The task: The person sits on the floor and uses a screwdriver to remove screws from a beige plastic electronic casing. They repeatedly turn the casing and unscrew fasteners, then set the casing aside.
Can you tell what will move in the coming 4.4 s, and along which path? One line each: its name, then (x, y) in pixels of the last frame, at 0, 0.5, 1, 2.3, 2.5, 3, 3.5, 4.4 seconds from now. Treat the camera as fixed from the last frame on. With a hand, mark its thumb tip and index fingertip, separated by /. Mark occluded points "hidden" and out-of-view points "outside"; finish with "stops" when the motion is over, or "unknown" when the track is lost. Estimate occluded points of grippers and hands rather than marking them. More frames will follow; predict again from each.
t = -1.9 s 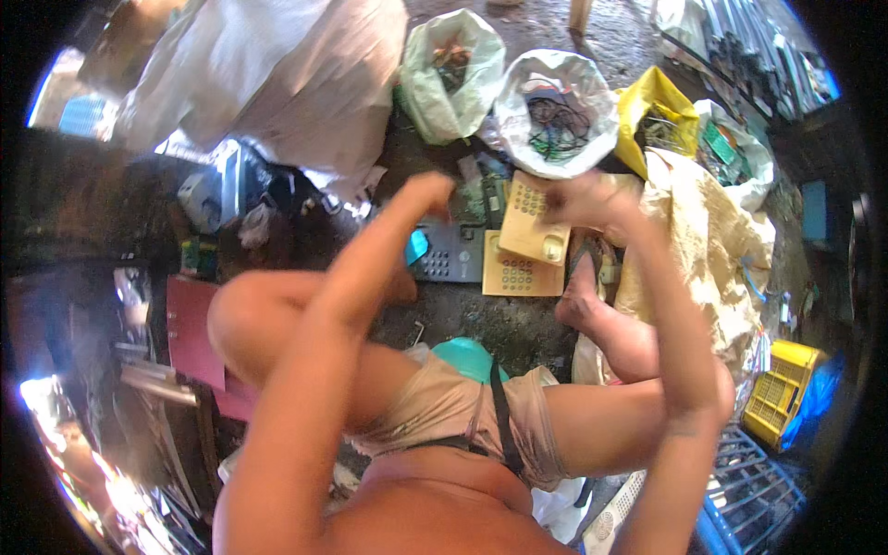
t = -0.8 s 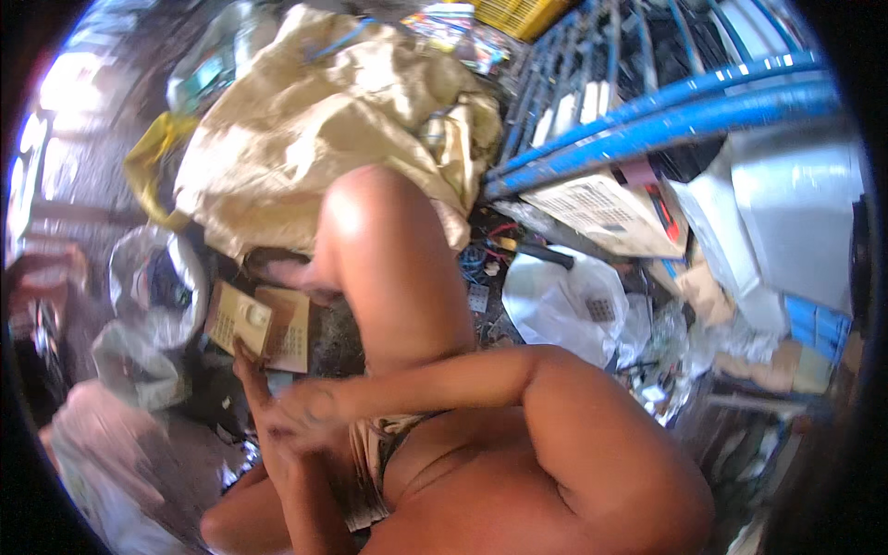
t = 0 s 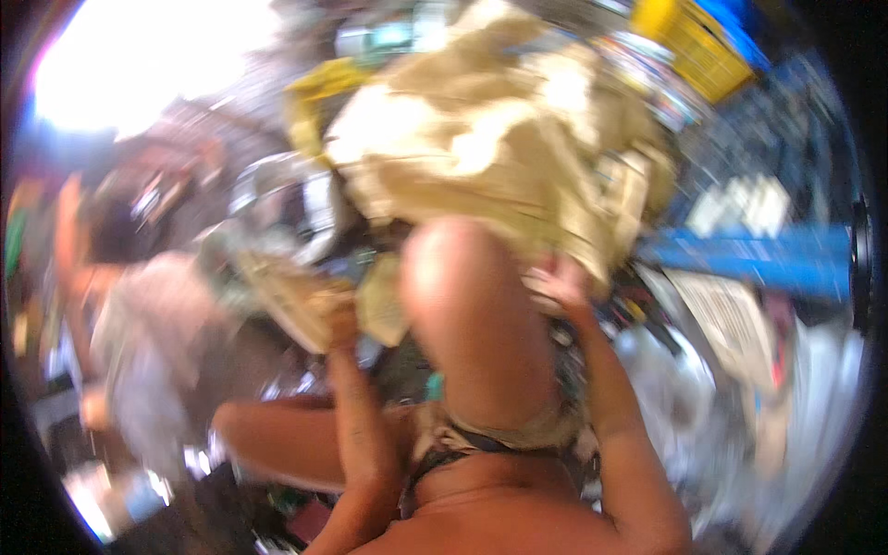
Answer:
beige telephone casing: (289, 298) (194, 447) (244, 422) (200, 414) (166, 420) (115, 437) (117, 431) (110, 424)
screwdriver with red and grey handle: hidden hidden (572, 123) (249, 245) (214, 227) (226, 221) (225, 327) (246, 330)
left hand: (292, 287)/(321, 261) (278, 351)/(318, 328) (272, 367)/(297, 358) (235, 377)/(244, 342) (191, 409)/(193, 359) (191, 374)/(165, 334) (178, 375)/(151, 359) (209, 373)/(167, 343)
right hand: (540, 276)/(557, 265) (595, 265)/(601, 248) (604, 174)/(580, 91) (220, 293)/(236, 295) (198, 280)/(207, 276) (207, 270)/(200, 244) (220, 351)/(202, 330) (244, 356)/(219, 332)

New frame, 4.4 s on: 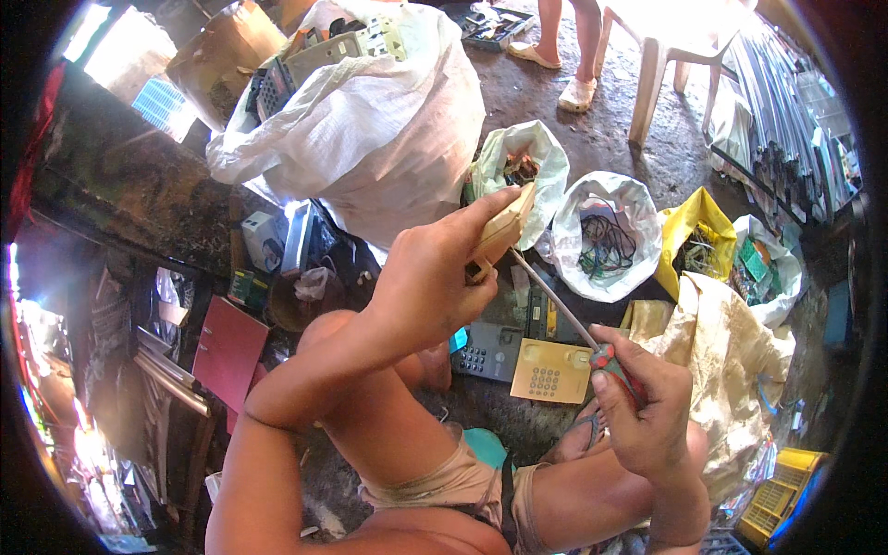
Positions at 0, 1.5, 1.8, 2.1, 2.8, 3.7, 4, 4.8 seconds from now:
beige telephone casing: (499, 232) (513, 239) (513, 241) (515, 245) (515, 239) (521, 214) (526, 221) (550, 271)
screwdriver with red and grey handle: (586, 337) (604, 334) (591, 347) (590, 339) (599, 347) (591, 319) (608, 317) (605, 320)
left hand: (488, 274)/(510, 190) (512, 266)/(511, 170) (509, 269)/(516, 174) (514, 274)/(516, 182) (512, 267)/(517, 172) (516, 254)/(518, 160) (521, 264)/(532, 171) (539, 301)/(567, 217)
right hand: (590, 380)/(600, 326) (680, 364)/(631, 296) (620, 389)/(585, 368) (625, 391)/(623, 339) (622, 392)/(594, 354) (626, 342)/(577, 334) (627, 354)/(629, 322) (610, 344)/(624, 341)

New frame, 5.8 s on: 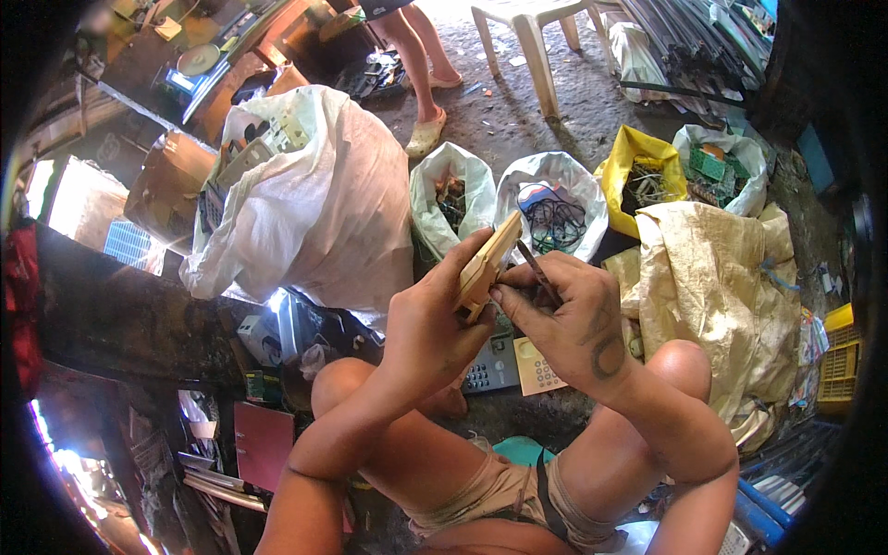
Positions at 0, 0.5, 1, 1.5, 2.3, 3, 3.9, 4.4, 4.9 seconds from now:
beige telephone casing: (486, 271) (475, 275) (433, 219) (483, 279) (441, 256) (458, 261) stops
screwdriver with red and grey handle: (542, 277) (552, 277) (571, 350) (611, 297) (522, 279) (506, 300) (521, 297) (524, 300) (509, 302)
left hand: (489, 313)/(482, 230) (479, 294)/(460, 219) (399, 254)/(381, 208) (455, 286)/(450, 235) (432, 261)/(407, 209) (453, 271)/(436, 228) (460, 277)/(445, 219) (452, 277)/(442, 228) (454, 285)/(446, 226)
right hand: (504, 296)/(513, 282) (514, 303)/(531, 281) (548, 276)/(537, 248) (586, 263)/(566, 234) (548, 319)/(521, 252) (538, 335)/(523, 298) (559, 319)/(542, 277) (546, 320)/(537, 288) (519, 322)/(521, 302)

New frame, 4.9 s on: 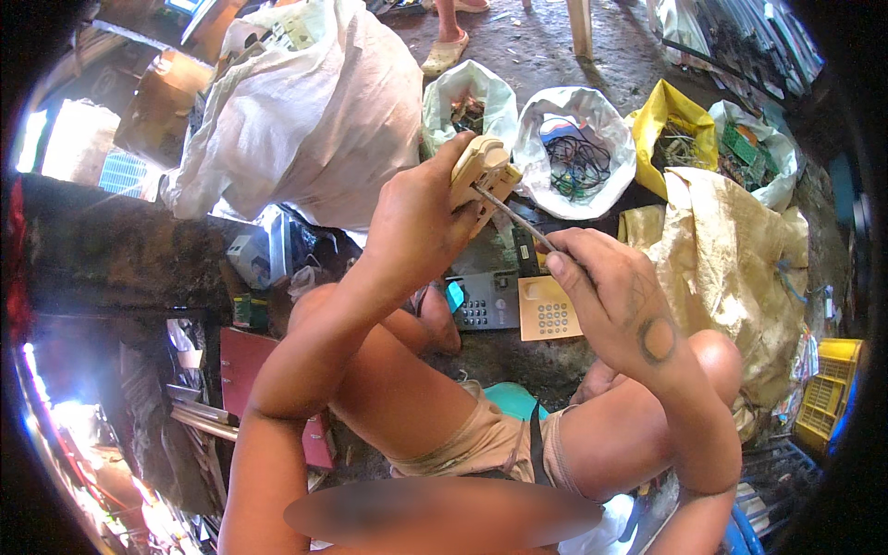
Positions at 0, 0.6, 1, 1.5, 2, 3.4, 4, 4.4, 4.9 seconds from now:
beige telephone casing: (481, 180) (505, 186) (508, 201) (511, 206) (513, 195) (495, 212) (483, 206) (474, 189) (476, 206)
screwdriver with red and grey handle: (538, 236) (539, 256) (538, 243) (540, 241) (536, 243) (517, 235) (701, 186) (612, 249) (548, 237)
left hand: (470, 208)/(468, 139) (489, 221)/(494, 152) (500, 223)/(496, 168) (507, 219)/(499, 166) (499, 220)/(495, 144) (486, 241)/(485, 194) (472, 208)/(464, 176) (465, 193)/(456, 146) (471, 209)/(467, 153)
right hand: (548, 261)/(551, 238) (548, 277)/(567, 274) (552, 262)/(568, 264) (558, 251)/(553, 247) (552, 250)/(533, 246) (541, 281)/(542, 234) (644, 198)/(641, 197) (607, 280)/(613, 231) (574, 277)/(576, 231)

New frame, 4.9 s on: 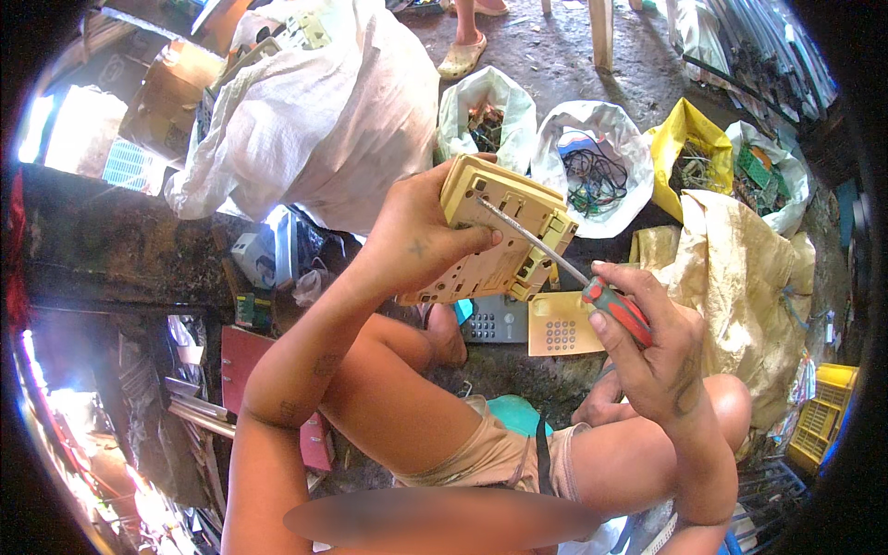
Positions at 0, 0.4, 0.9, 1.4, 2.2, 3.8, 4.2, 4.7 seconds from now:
beige telephone casing: (499, 232) (494, 231) (500, 230) (507, 247) (506, 264) (515, 264) (517, 249) (537, 245)
screwdriver with red and grey handle: (574, 273) (572, 274) (574, 280) (565, 281) (601, 290) (599, 291) (594, 283) (583, 270)
left hand: (495, 236)/(492, 175) (491, 235)/(487, 172) (495, 237)/(492, 169) (501, 256)/(500, 203) (503, 261)/(502, 220) (511, 265)/(512, 220) (512, 248)/(513, 206) (532, 253)/(533, 208)
right hand: (598, 317)/(603, 270) (594, 315)/(597, 270) (593, 313)/(588, 282) (599, 335)/(585, 292) (621, 308)/(620, 306) (633, 328)/(620, 307) (606, 316)/(619, 277) (587, 287)/(597, 287)

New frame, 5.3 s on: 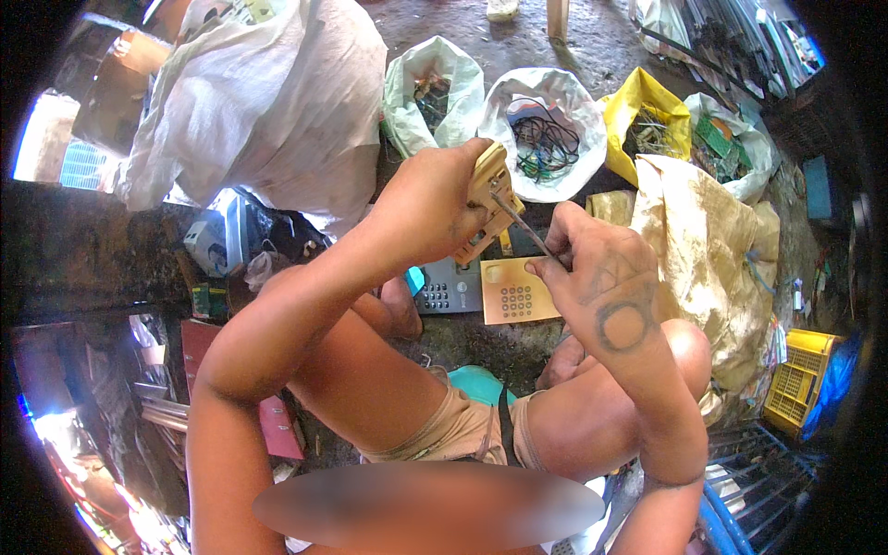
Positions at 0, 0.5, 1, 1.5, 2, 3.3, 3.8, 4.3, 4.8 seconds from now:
beige telephone casing: (484, 204) (483, 179) (566, 150) (734, 254) (736, 297) (716, 296) (702, 286) (736, 154) (672, 99)
screwdriver with red and grey handle: (538, 241) (665, 195) (692, 257) (783, 321) (789, 345) (787, 334) (793, 329) hidden hidden
left hand: (478, 214)/(486, 163) (470, 175)/(464, 132) (502, 146)/(496, 89) (708, 263)/(688, 170) (726, 320)/(725, 225) (727, 301)/(714, 220) (709, 302)/(702, 186) (757, 136)/(730, 63) (698, 81)/(631, 6)
right hand: (539, 253)/(558, 247) (610, 187)/(627, 183) (665, 216)/(664, 173) (783, 318)/(780, 239) (771, 354)/(785, 266) (776, 341)/(778, 250) (814, 290)/(806, 252) (736, 246)/(718, 240) (719, 238)/(716, 215)

